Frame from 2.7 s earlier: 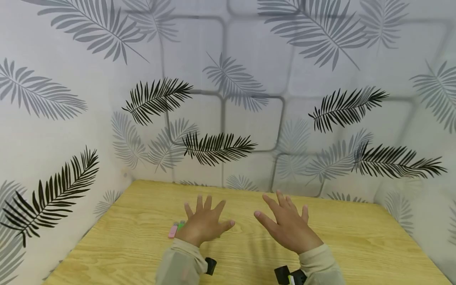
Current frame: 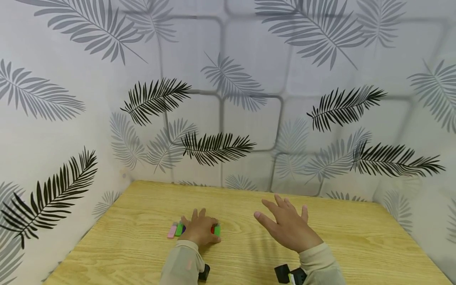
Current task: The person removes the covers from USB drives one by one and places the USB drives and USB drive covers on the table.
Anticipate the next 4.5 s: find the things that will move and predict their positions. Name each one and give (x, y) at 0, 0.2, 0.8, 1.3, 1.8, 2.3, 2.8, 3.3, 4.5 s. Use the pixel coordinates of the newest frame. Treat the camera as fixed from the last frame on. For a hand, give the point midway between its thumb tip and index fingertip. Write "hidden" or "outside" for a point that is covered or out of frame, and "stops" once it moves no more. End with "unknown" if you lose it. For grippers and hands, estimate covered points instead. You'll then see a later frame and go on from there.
green USB drive: (217, 230) (217, 231) (218, 231) (219, 228) (219, 223) (220, 217) (224, 213) (231, 212) (237, 212)
clear plastic USB cover: hidden hidden hidden (220, 222) (221, 217) (222, 210) (227, 203) (235, 201) (246, 203)
left hand: (222, 223) (222, 224) (223, 227) (223, 224) (223, 218) (224, 212) (229, 207) (235, 204) (243, 202)

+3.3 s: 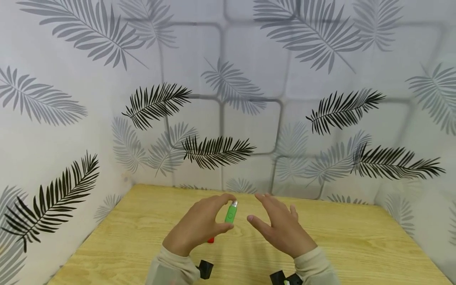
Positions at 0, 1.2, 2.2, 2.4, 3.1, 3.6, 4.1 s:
green USB drive: (231, 215) (237, 214) (237, 208) (238, 206) (239, 208) (244, 212) (242, 211)
clear plastic USB cover: (234, 204) (246, 206) (249, 209) (250, 206) hidden hidden hidden
left hand: (235, 207) (243, 204) (244, 204) (245, 203) (249, 206) (253, 211) (250, 208)
right hand: (250, 199) (239, 204) (243, 208) (244, 205) (249, 203) (255, 207) (250, 205)

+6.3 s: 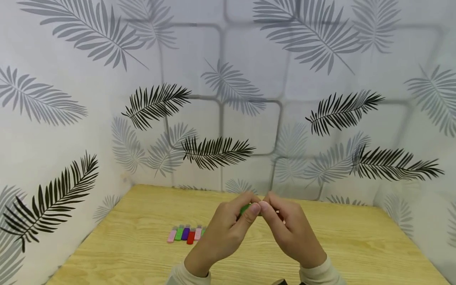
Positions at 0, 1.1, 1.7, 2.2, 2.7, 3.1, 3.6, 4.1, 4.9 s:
left hand: (259, 204) (250, 201) (249, 202) (247, 203) (246, 203) (248, 202) (248, 203) (250, 203) (246, 203)
right hand: (261, 207) (253, 205) (253, 205) (252, 206) (253, 206) (254, 205) (254, 206) (255, 207) (248, 201)

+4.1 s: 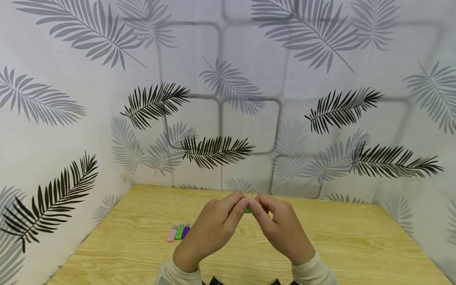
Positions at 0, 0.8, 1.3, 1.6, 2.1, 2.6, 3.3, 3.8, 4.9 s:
green USB drive: (247, 211) (245, 211) (244, 207) (246, 211) (246, 216) (246, 218) (247, 226) (240, 228) (221, 239)
clear plastic USB cover: hidden hidden hidden hidden (250, 207) (251, 209) (253, 218) hidden hidden
left hand: (249, 202) (245, 202) (244, 201) (246, 203) (245, 207) (247, 208) (246, 217) (240, 217) (224, 225)
right hand: (254, 205) (247, 200) (247, 194) (248, 194) (248, 195) (249, 197) (251, 209) (261, 207) (294, 221)

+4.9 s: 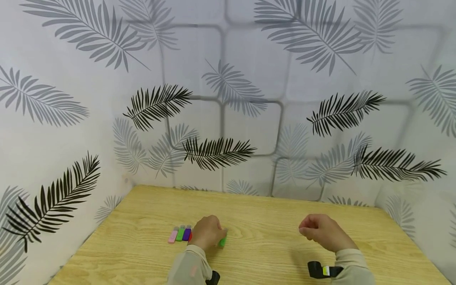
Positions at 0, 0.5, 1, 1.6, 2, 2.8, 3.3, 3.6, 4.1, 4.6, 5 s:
left hand: (225, 227) (222, 228) (223, 229) (221, 228) (221, 227) (219, 225) (214, 225) (215, 229) (217, 229) (217, 227) (216, 224)
right hand: (295, 223) (306, 232) (313, 236) (312, 238) (311, 239) (312, 235) stops

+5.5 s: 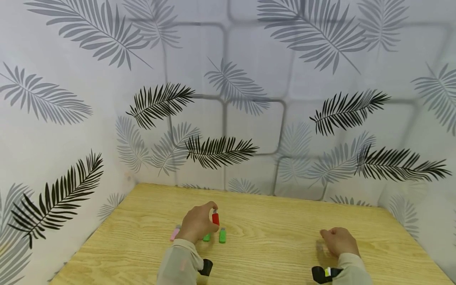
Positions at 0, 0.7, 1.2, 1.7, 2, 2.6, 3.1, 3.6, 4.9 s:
red USB drive with clear cover: (215, 219) (221, 212) (226, 211) (223, 208) (230, 209) (238, 215) (238, 218) (237, 213) (235, 217)
left hand: (220, 213) (226, 206) (232, 205) (232, 200) (239, 202) (246, 204) (245, 204) (245, 202) (244, 210)
right hand: (316, 228) (305, 208) (285, 201) (267, 199) (251, 204) (245, 201) (242, 203) (243, 204) (239, 209)

